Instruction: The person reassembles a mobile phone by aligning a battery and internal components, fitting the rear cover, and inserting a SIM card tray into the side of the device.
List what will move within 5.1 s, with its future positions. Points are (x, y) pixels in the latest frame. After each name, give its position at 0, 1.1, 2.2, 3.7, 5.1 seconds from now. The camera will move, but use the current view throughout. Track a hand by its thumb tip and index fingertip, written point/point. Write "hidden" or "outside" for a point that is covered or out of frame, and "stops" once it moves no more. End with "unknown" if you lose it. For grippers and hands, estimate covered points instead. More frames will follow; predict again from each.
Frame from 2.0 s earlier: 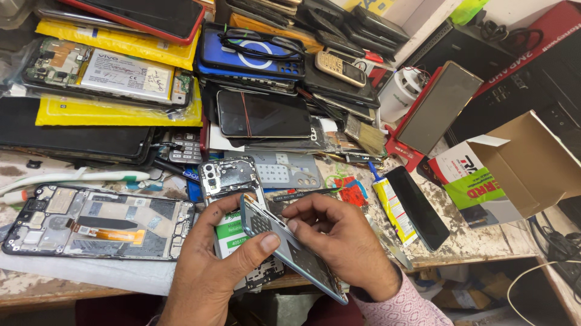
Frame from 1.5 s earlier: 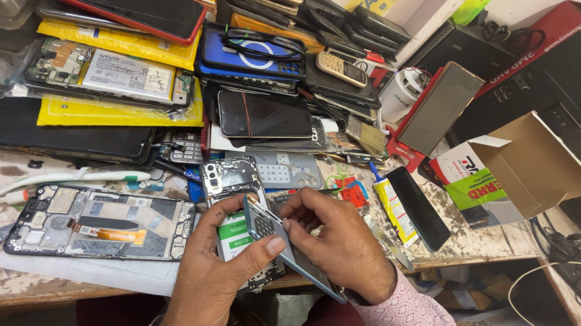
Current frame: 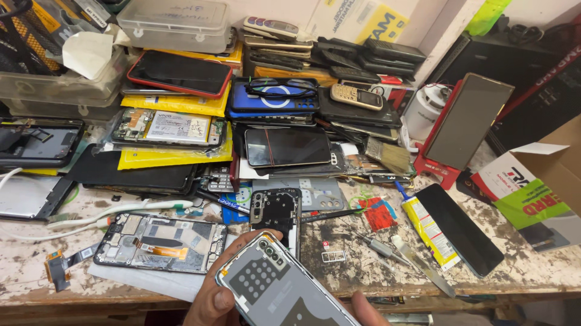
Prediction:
blue phone rear cover: (286, 294) (356, 235) (339, 237) (323, 226) (292, 243)
phone body with black screen and green-label battery: (275, 231) (248, 255) (300, 226) (304, 222) (272, 241)
left hand: (226, 291)/(269, 237) (205, 230)/(242, 203) (291, 196)/(290, 176) (311, 197)/(288, 180) (269, 217)/(267, 192)
right hand: (350, 267)/(303, 281) (405, 249)/(359, 224) (363, 266)/(335, 227) (339, 249)/(325, 215) (316, 252)/(314, 249)

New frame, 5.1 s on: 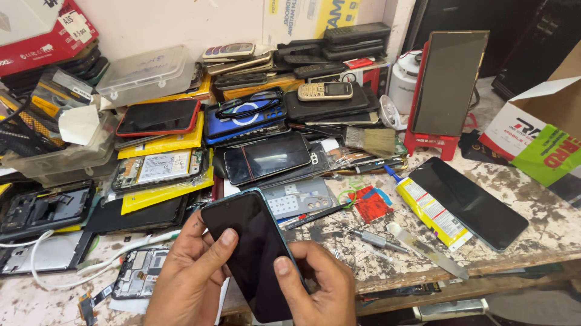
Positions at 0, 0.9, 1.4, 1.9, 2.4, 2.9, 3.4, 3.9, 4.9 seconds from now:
blue phone rear cover: (258, 255) (251, 268) (250, 261) (251, 236) (253, 234) (255, 233) (270, 233) (269, 251) (263, 253)
phone body with black screen and green-label battery: (253, 255) (247, 268) (246, 261) (248, 236) (250, 234) (251, 233) (234, 246) (226, 276) (214, 283)
left hand: (229, 236)/(230, 212) (232, 229)/(240, 209) (228, 226)/(235, 210) (244, 197)/(241, 167) (278, 214)/(248, 164) (276, 215)/(248, 166) (257, 214)/(236, 175) (240, 240)/(219, 198) (226, 247)/(205, 206)
right hand: (280, 260)/(282, 257) (288, 251)/(274, 262) (273, 271)/(274, 267) (279, 259)/(266, 227) (280, 255)/(266, 231) (281, 254)/(270, 226) (290, 248)/(276, 229) (287, 251)/(275, 231) (279, 254)/(267, 232)

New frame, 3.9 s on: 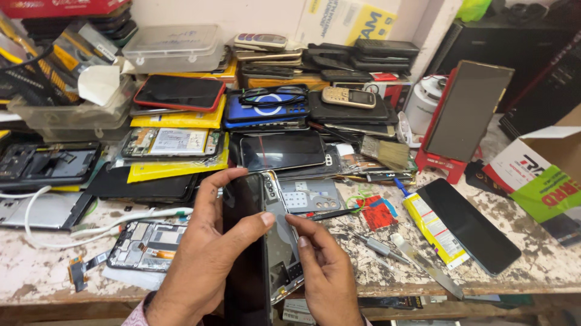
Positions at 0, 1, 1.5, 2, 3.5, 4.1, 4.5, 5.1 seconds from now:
blue phone rear cover: (281, 237) (274, 239) (271, 234) (279, 219) (277, 216) (275, 210) (273, 210) (269, 209)
phone body with black screen and green-label battery: (246, 252) (233, 256) (231, 245) (259, 221) (272, 216) (268, 209) stops
left hand: (267, 218)/(247, 175) (252, 222)/(231, 181) (247, 209)/(229, 177) (279, 197)/(248, 158) (257, 173)/(253, 183) (264, 164)/(252, 167) (267, 165)/(256, 174) (265, 166)/(254, 177)
right hand: (299, 240)/(290, 219) (290, 242)/(280, 219) (292, 243)/(279, 236) (277, 247)/(274, 233) (318, 225)/(301, 214) (293, 236)/(298, 202) stops

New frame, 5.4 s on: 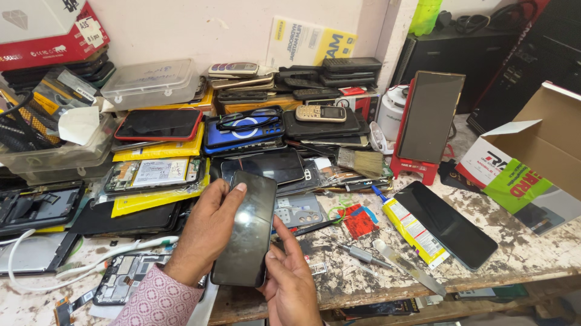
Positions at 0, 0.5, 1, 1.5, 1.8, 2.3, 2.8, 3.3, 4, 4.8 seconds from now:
blue phone rear cover: (248, 230) (250, 230) (240, 238) (239, 243) (236, 244) (230, 242) (235, 242) (240, 241) (243, 242) (245, 237)
phone body with black screen and green-label battery: (245, 230) (248, 230) (238, 238) (238, 244) (236, 245) (229, 244) (234, 243) (239, 242) (243, 243) (244, 241)
left hand: (242, 187)/(234, 205) (247, 193)/(227, 181) (227, 205)/(221, 188) (235, 221)/(226, 201) (231, 220)/(228, 205) (223, 209)/(225, 195) (226, 203)/(233, 195) (234, 209)/(235, 193) (235, 211)/(235, 198) (236, 227)/(235, 203)
right hand: (268, 253)/(274, 220) (269, 247)/(275, 218) (260, 253)/(266, 223) (274, 204)/(266, 200) (272, 206)/(264, 201) (262, 207)/(258, 200) (265, 208)/(264, 202) (268, 205)/(265, 197) (260, 208)/(262, 194) (269, 218)/(276, 206)

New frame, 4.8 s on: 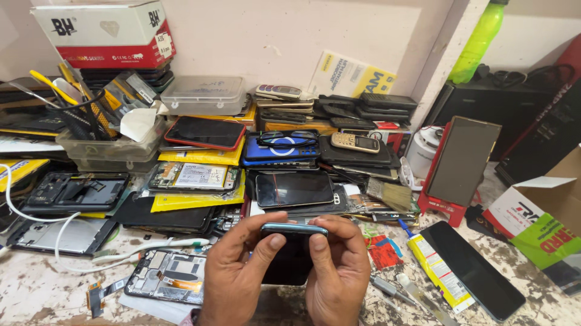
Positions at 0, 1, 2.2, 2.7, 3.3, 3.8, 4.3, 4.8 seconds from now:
blue phone rear cover: (290, 252) (314, 244) (312, 247) (308, 252) (303, 249) (317, 246) (311, 259) (307, 257)
phone body with black screen and green-label battery: (290, 255) (314, 248) (312, 250) (306, 256) (301, 254) (318, 252) (312, 262) (308, 259)
left hand: (284, 241)/(284, 217) (280, 255)/(278, 233) (297, 258)/(297, 237) (300, 255)/(300, 236) (291, 245)/(289, 230) (289, 266)/(286, 245) (293, 272)/(295, 253) (286, 268)/(285, 249)
right hand: (315, 237)/(322, 226) (343, 248)/(348, 235) (335, 253)/(339, 237) (328, 249)/(327, 238) (332, 255)/(337, 242) (371, 246)/(379, 218) (332, 270)/(333, 254) (336, 268)/(339, 253)

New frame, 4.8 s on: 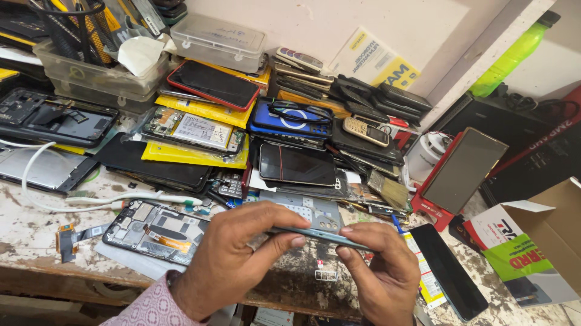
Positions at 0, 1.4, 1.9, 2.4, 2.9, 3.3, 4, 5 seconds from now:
blue phone rear cover: (318, 235) (271, 245) (274, 262) (282, 263) (297, 270) (290, 266) (289, 268) (294, 259)
phone body with black screen and green-label battery: (318, 237) (268, 245) (272, 262) (280, 262) (297, 270) (290, 266) (289, 268) (294, 259)
SIM card tray: (326, 275) (326, 275) (326, 275) (326, 275) (325, 252) (315, 259) stops
small red and white SIM card: (320, 264) hidden hidden hidden hidden (335, 259) (331, 260) (317, 254)
left hand: (299, 244)/(302, 224) (256, 220)/(266, 206) (266, 232)/(263, 200) (279, 241)/(290, 235) (315, 264)/(316, 257) (310, 259)/(304, 267) (307, 263)/(300, 263) (309, 263)/(307, 259)
right hand: (339, 250)/(348, 237) (321, 259)/(322, 254) (326, 264)/(329, 256) (336, 274)/(338, 266) (334, 256)/(336, 252) (336, 265)/(342, 253) (336, 264)/(337, 250) (323, 258)/(322, 248)

